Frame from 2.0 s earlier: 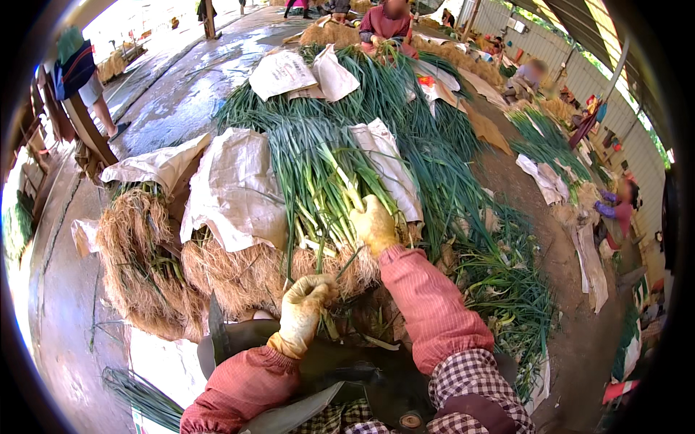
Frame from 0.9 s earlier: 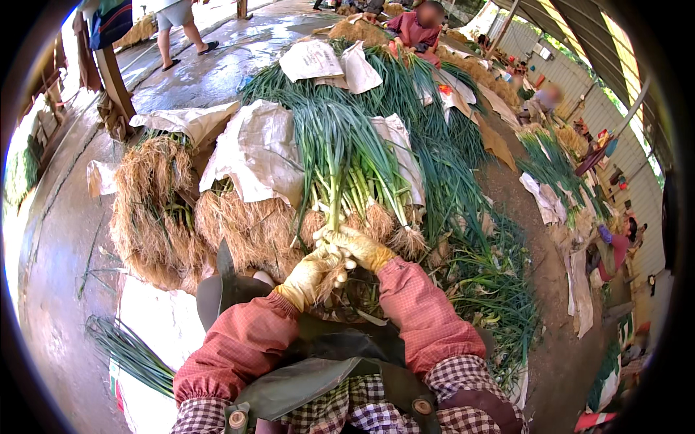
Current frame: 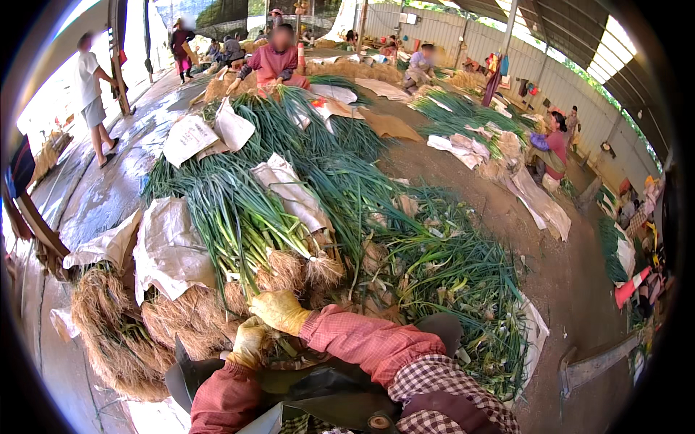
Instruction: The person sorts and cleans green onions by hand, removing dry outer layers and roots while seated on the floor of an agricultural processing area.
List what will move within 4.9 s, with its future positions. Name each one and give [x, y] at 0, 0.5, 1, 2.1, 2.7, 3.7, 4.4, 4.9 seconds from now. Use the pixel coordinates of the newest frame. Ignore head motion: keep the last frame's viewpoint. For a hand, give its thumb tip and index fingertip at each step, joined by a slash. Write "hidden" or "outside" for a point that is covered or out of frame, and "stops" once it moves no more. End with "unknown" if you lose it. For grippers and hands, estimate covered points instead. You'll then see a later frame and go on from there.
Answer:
bunch of green onions: [239, 255] [228, 261] [219, 271] [230, 270] [226, 262] [253, 257] [228, 271] [230, 282]
left hand: [269, 319]/[270, 320] [264, 329]/[258, 321] [246, 315]/[263, 322] [254, 314]/[257, 316] [243, 315]/[249, 323] [268, 307]/[286, 319] [266, 335]/[272, 339] [251, 325]/[259, 329]
right hand: [253, 311]/[257, 307] [421, 251]/[428, 251] [282, 263]/[287, 263] [251, 317]/[249, 311] [258, 361]/[258, 357] [284, 286]/[278, 299] [219, 278]/[218, 282] [317, 216]/[318, 218]

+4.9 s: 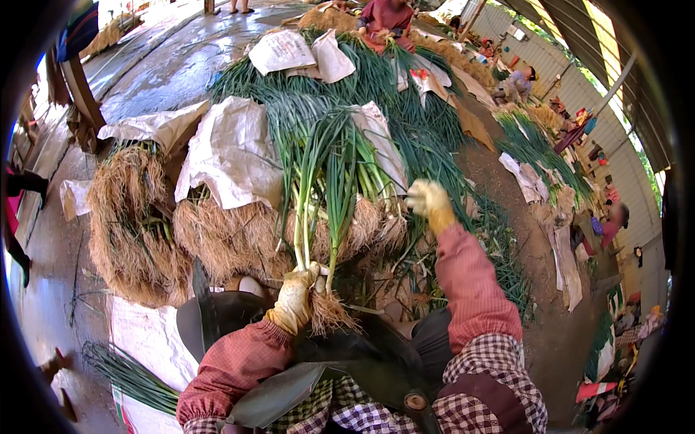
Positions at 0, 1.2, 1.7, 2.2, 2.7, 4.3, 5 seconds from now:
bunch of green onions: [312, 212] [315, 218] [363, 210] [452, 193] [330, 169] [294, 204] [310, 188]
left hand: [316, 265]/[324, 272] [325, 285]/[329, 289] [375, 292]/[384, 296] [316, 265]/[327, 271] [341, 245]/[344, 249] [321, 259]/[326, 267] [316, 253]/[323, 254]
right hand: [419, 182]/[415, 183] [320, 289]/[324, 293] [362, 222]/[340, 217] [436, 189]/[428, 182] [385, 177]/[388, 170] [348, 210]/[348, 200] [307, 209]/[303, 209]

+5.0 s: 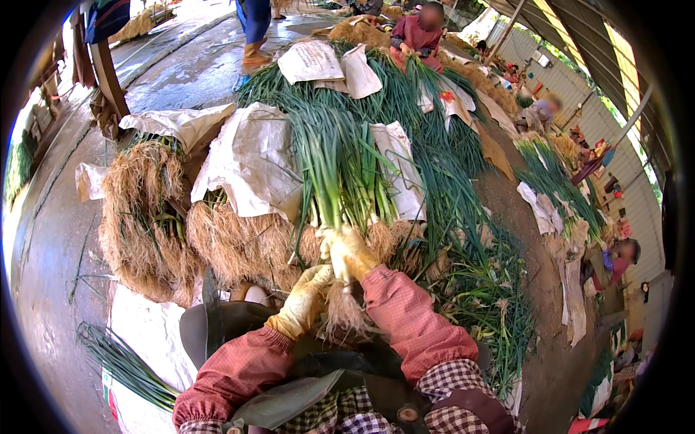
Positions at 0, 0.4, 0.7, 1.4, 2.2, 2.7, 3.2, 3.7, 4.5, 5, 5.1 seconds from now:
bunch of green onions: [329, 206] [313, 221] [295, 225] [314, 232] [311, 229] [331, 235] [310, 231] [317, 232] [316, 237] stops
left hand: [329, 272]/[335, 273] [345, 278]/[340, 289] [325, 272]/[333, 268] [339, 294]/[337, 288] [333, 297]/[333, 296] [337, 297]/[339, 292] [340, 289]/[336, 294] [339, 289]/[339, 289] [339, 298]/[336, 291] [342, 300]/[338, 300] [339, 298]/[336, 299]
right hand: [324, 227]/[319, 226] [395, 208]/[397, 210] [359, 247]/[361, 246] [397, 230]/[416, 218] [325, 256]/[321, 271] [376, 305]/[376, 306] [417, 248]/[420, 252] [337, 277]/[333, 278] [344, 235]/[352, 234] [345, 232]/[353, 232] [337, 234]/[345, 234]

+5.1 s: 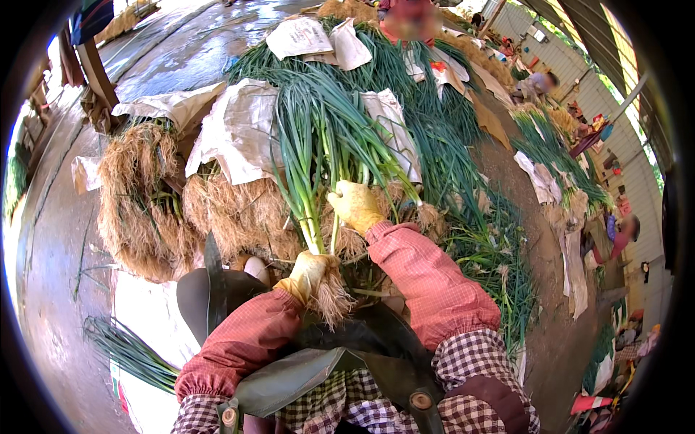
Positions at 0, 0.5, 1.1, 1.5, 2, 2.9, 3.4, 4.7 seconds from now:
bunch of green onions: [311, 201] [316, 202] [308, 201] [298, 190] [295, 189] [322, 185] [327, 193] [330, 193]
left hand: [336, 259]/[333, 261] [340, 258]/[335, 252] [335, 263]/[324, 260] [323, 241]/[324, 248] [324, 238]/[331, 236] [334, 242]/[334, 245] [337, 248]/[340, 245] [342, 255]/[352, 251]
right hand: [331, 195]/[339, 196] [417, 232]/[425, 232] [333, 199]/[335, 198] [446, 226]/[449, 219] [386, 213]/[371, 218] [339, 200]/[339, 207] [413, 213]/[402, 217] [381, 198]/[360, 200]

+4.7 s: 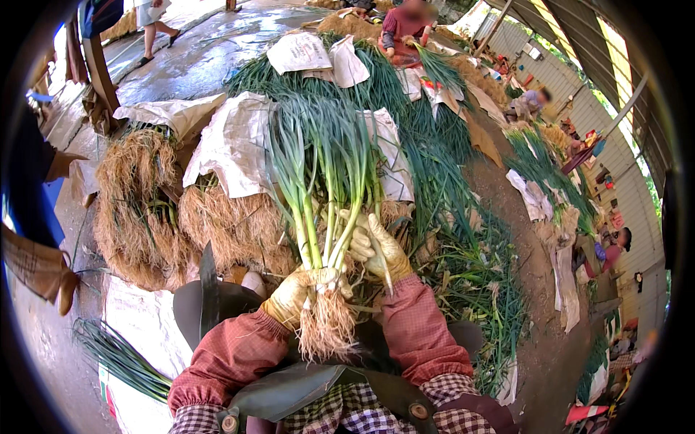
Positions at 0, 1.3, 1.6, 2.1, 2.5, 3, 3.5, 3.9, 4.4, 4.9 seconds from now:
bunch of green onions: [321, 212] [313, 217] [309, 213] [309, 212] [305, 218] [309, 211] [325, 213] [328, 218] [322, 220] [315, 223]
left hand: [332, 272]/[342, 268] [327, 272]/[329, 270] [322, 268]/[323, 267] [328, 275]/[330, 272] [328, 276]/[330, 274] [334, 269]/[335, 266] [337, 278]/[348, 278] [338, 279]/[348, 280] [333, 274]/[344, 272] [330, 278]/[332, 281]
right hand: [371, 217]/[351, 218] [329, 265]/[326, 261] [323, 293]/[325, 294] [344, 122]/[362, 103] [363, 220]/[357, 226] [370, 223]/[372, 224] [358, 211]/[340, 217] [370, 208]/[352, 210] [332, 312]/[340, 310] [327, 262]/[337, 261]

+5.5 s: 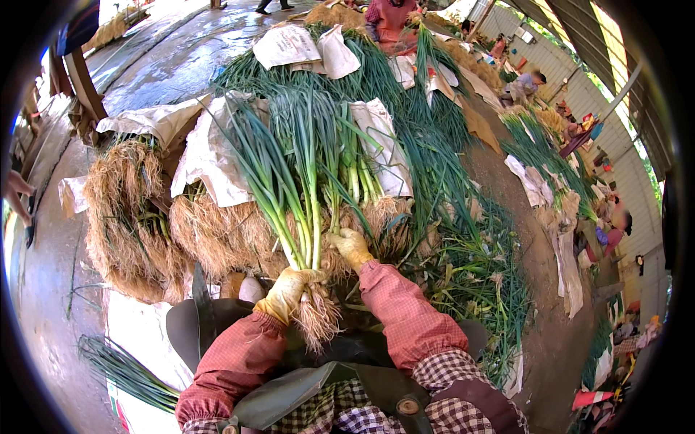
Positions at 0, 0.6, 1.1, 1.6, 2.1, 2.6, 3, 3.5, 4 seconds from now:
bunch of green onions: [298, 217] [307, 217] [304, 220] [309, 223] [320, 219] [308, 218] [324, 213] [286, 212] [293, 211]
left hand: [321, 271]/[324, 268] [326, 282]/[328, 275] [320, 280]/[321, 274] [328, 279]/[331, 279] [332, 276]/[336, 269] [333, 276]/[335, 274] [347, 278]/[351, 280] [303, 277]/[313, 264] [318, 275]/[323, 266]
right hand: [326, 232]/[328, 236] [326, 230]/[340, 233] [355, 248]/[348, 259] [335, 215]/[344, 215] [465, 218]/[451, 216] [343, 258]/[337, 264] [344, 256]/[344, 266] [433, 263]/[427, 263] [365, 185]/[367, 181]

